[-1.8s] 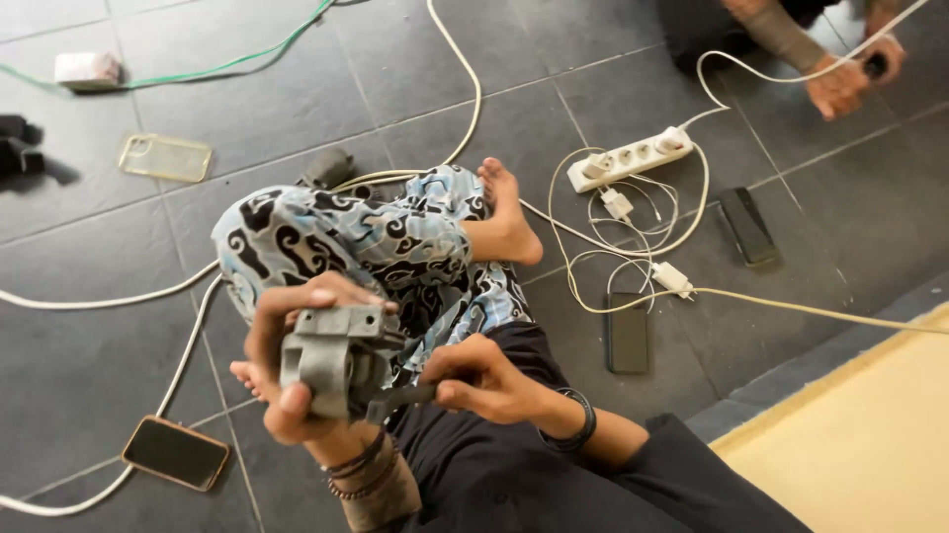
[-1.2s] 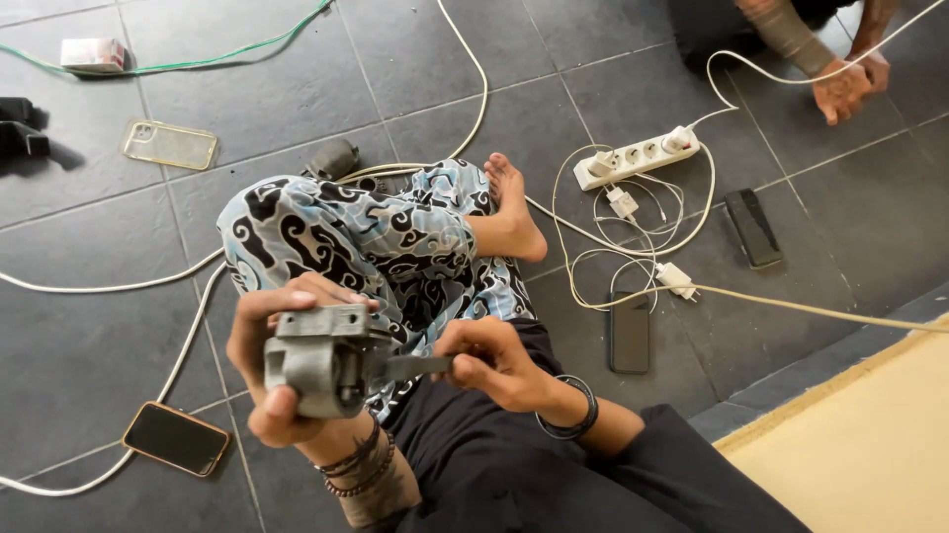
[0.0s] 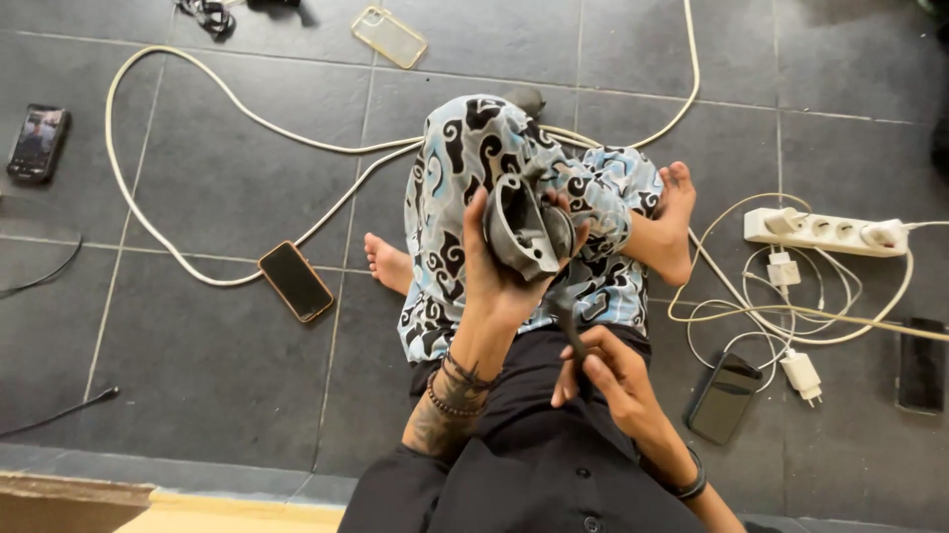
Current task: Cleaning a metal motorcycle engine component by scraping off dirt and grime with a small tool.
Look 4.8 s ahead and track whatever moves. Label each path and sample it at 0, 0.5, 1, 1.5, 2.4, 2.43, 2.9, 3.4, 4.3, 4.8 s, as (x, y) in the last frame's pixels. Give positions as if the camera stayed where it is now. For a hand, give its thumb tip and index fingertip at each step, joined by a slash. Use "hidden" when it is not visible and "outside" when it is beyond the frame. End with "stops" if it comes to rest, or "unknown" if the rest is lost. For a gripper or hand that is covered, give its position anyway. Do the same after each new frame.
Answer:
gray metal engine component: (526, 227) (493, 293) (514, 322) (505, 319) (510, 316) (512, 318) (505, 318) (508, 328) (481, 319) (494, 298)
small dark cleaning brush: (569, 326) (579, 331) (556, 344) (547, 347) (553, 340) (556, 338) (552, 340) (556, 346) (554, 328) (565, 323)
left hand: (480, 185)/(539, 187) (508, 324)/(488, 229) (569, 372)/(518, 267) (550, 364)/(498, 270) (553, 363)/(502, 269) (555, 363)/(505, 271) (546, 367)/(498, 272) (538, 369)/(505, 276) (423, 289)/(507, 253) (452, 258)/(511, 248)
right hand: (589, 358)/(562, 357) (592, 348)/(574, 351) (557, 356)/(542, 366) (553, 361)/(541, 373) (567, 351)/(552, 388) (569, 351)/(554, 387) (570, 351)/(553, 386) (563, 358)/(559, 383) (528, 396)/(531, 295) (550, 360)/(557, 289)

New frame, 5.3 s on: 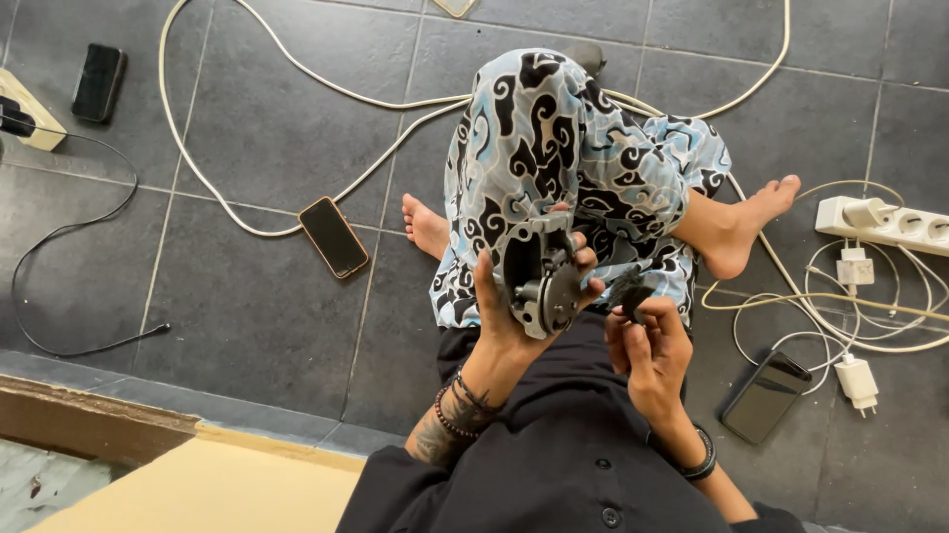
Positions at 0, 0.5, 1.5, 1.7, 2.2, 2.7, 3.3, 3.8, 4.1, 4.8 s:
gray metal engine component: (540, 277) (539, 274) (542, 270) (517, 263) (529, 259) (546, 270) (509, 255) (527, 260) (520, 262) (508, 256)
small dark cleaning brush: (632, 301) (594, 332) (601, 302) (573, 326) (584, 314) (609, 284) (565, 323) (587, 295) (577, 317) (564, 323)
left hand: (473, 247)/(559, 205) (487, 245)/(557, 215) (556, 288)/(547, 219) (530, 279)/(521, 211) (537, 276)/(533, 212) (555, 283)/(546, 226) (521, 270)/(508, 207) (551, 285)/(527, 213) (539, 278)/(519, 217) (524, 273)/(506, 209)
right hand: (638, 324)/(621, 312) (606, 335)/(585, 322) (607, 325)/(606, 291) (587, 349)/(579, 316) (600, 335)/(595, 303) (625, 305)/(621, 274) (579, 343)/(573, 312) (600, 321)/(597, 293) (592, 335)/(583, 309) (577, 347)/(571, 315)

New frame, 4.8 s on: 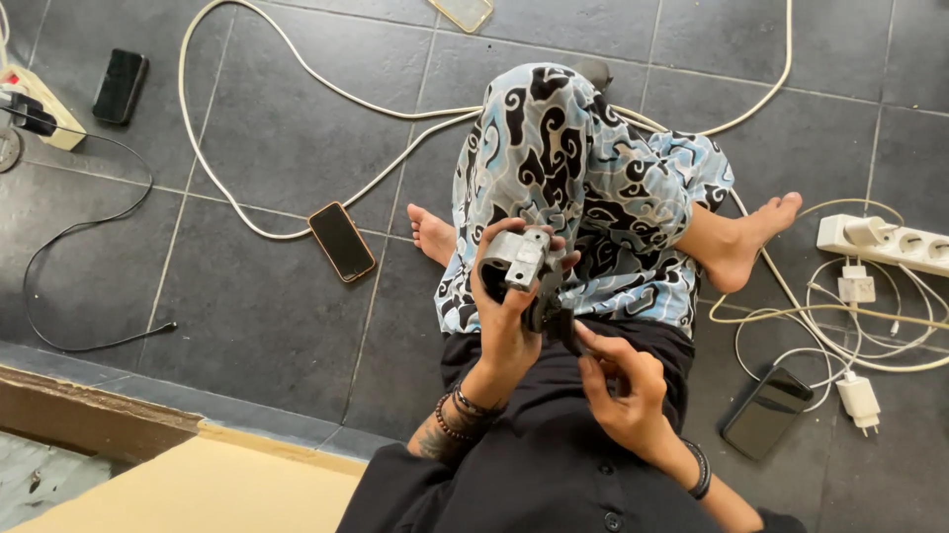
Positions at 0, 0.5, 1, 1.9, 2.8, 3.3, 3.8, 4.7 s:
gray metal engine component: (519, 269) (545, 273) (525, 268) (536, 271) (560, 289) (565, 297) (566, 302) (561, 296)
small dark cleaning brush: (572, 338) (602, 304) (571, 340) (581, 316) (617, 311) (620, 318) (603, 340) (596, 343)
left hand: (535, 286)/(518, 223) (568, 298)/(547, 231) (546, 287)/(527, 223) (552, 292)/(539, 226) (583, 311)/(569, 243) (592, 324)/(579, 255) (595, 333)/(581, 261) (587, 343)/(575, 250)
right hand: (585, 362)/(580, 329) (613, 331)/(611, 300) (586, 365)/(583, 333) (599, 333)/(587, 314) (595, 350)/(621, 306) (606, 353)/(632, 309) (583, 384)/(610, 334) (583, 390)/(597, 337)

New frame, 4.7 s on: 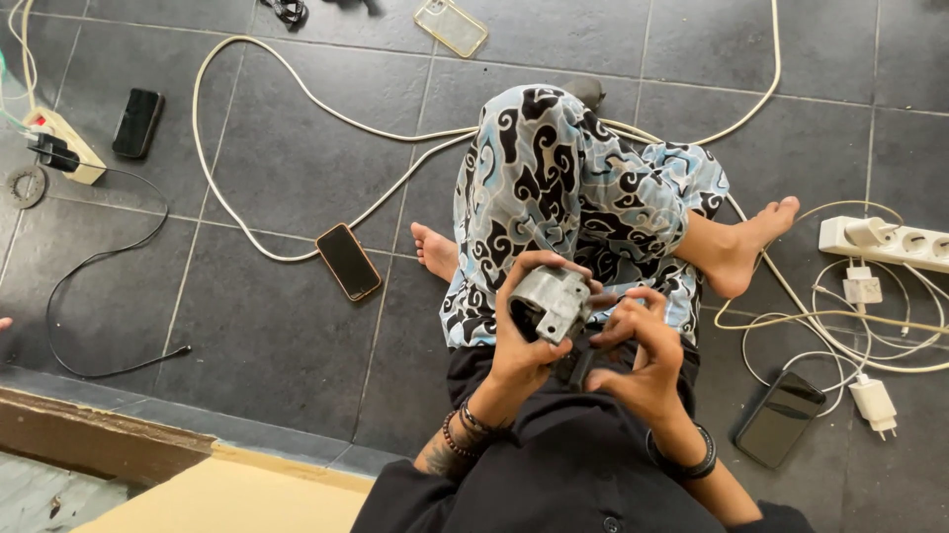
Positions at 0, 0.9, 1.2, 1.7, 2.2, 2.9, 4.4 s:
gray metal engine component: (550, 305) (545, 304) (541, 304) (541, 311) (533, 300) (632, 272) (640, 313)
small dark cleaning brush: (589, 351) (607, 312) (602, 318) (609, 318) (594, 328) (678, 317) (692, 336)
left hand: (576, 350)/(563, 261) (570, 338)/(548, 261) (564, 336)/(547, 263) (565, 349)/(546, 267) (556, 333)/(539, 262) (651, 309)/(647, 232) (638, 355)/(659, 278)
right hand: (576, 397)/(591, 345) (614, 320)/(612, 320) (611, 320)/(611, 321) (618, 325)/(615, 326) (603, 332)/(604, 334) (683, 326)/(677, 322) (686, 346)/(683, 344)

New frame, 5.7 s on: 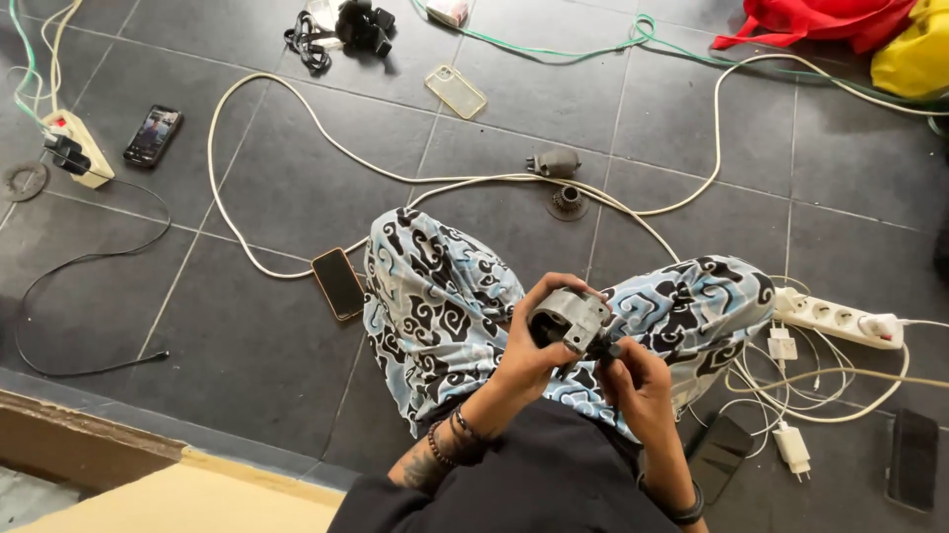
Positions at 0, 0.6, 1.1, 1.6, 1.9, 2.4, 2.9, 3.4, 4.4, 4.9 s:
small dark cleaning brush: (612, 351) (613, 375) (595, 371) (594, 367) (606, 348) (584, 368) (585, 376) (608, 379) (619, 373) (622, 363)
left hand: (575, 356)/(581, 288) (592, 369)/(594, 304) (588, 347)/(585, 281) (583, 352)/(575, 283) (581, 351)/(571, 288) (571, 349)/(563, 286) (585, 345)/(574, 288) (605, 363)/(598, 299) (591, 372)/(594, 301) (584, 370)/(590, 297)
right hand: (611, 360)/(604, 369) (613, 382)/(608, 395) (593, 375)/(595, 389) (594, 371)/(592, 385) (610, 348)/(601, 377) (576, 378)/(567, 409) (588, 381)/(581, 413) (592, 401)/(609, 364) (597, 394)/(641, 337) (601, 389)/(644, 329)

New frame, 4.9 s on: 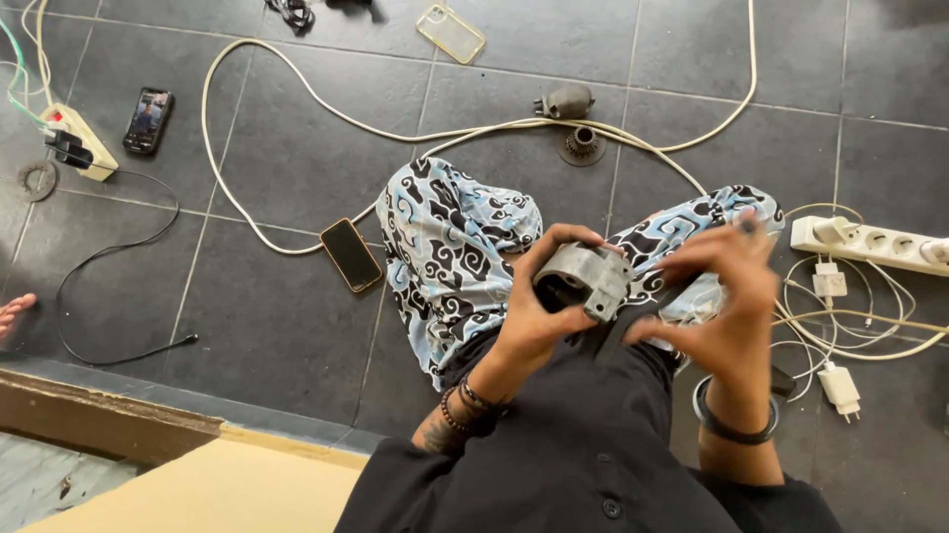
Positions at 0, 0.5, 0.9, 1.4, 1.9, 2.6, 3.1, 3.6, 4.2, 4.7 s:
gray metal engine component: (581, 283) (578, 285) (583, 287) (580, 284) (580, 287) (583, 292) (571, 292) (560, 282) (569, 280) (575, 273)
small dark cleaning brush: (638, 309) (648, 291) (623, 333) (639, 313) (659, 288) (621, 341) (623, 332) (658, 295) (626, 326) (614, 325)
left hand: (591, 321)/(596, 241) (588, 322)/(589, 241) (599, 327)/(600, 245) (594, 324)/(591, 245) (601, 321)/(598, 245) (601, 327)/(599, 251) (591, 325)/(590, 250) (570, 308)/(572, 241) (578, 311)/(579, 236) (582, 296)/(585, 224)
right hand: (616, 338)/(661, 271) (624, 309)/(676, 263) (600, 365)/(634, 301) (612, 338)/(657, 298) (630, 315)/(684, 275) (593, 357)/(645, 326) (597, 346)/(648, 319) (639, 312)/(668, 293) (631, 335)/(633, 329) (614, 340)/(631, 341)

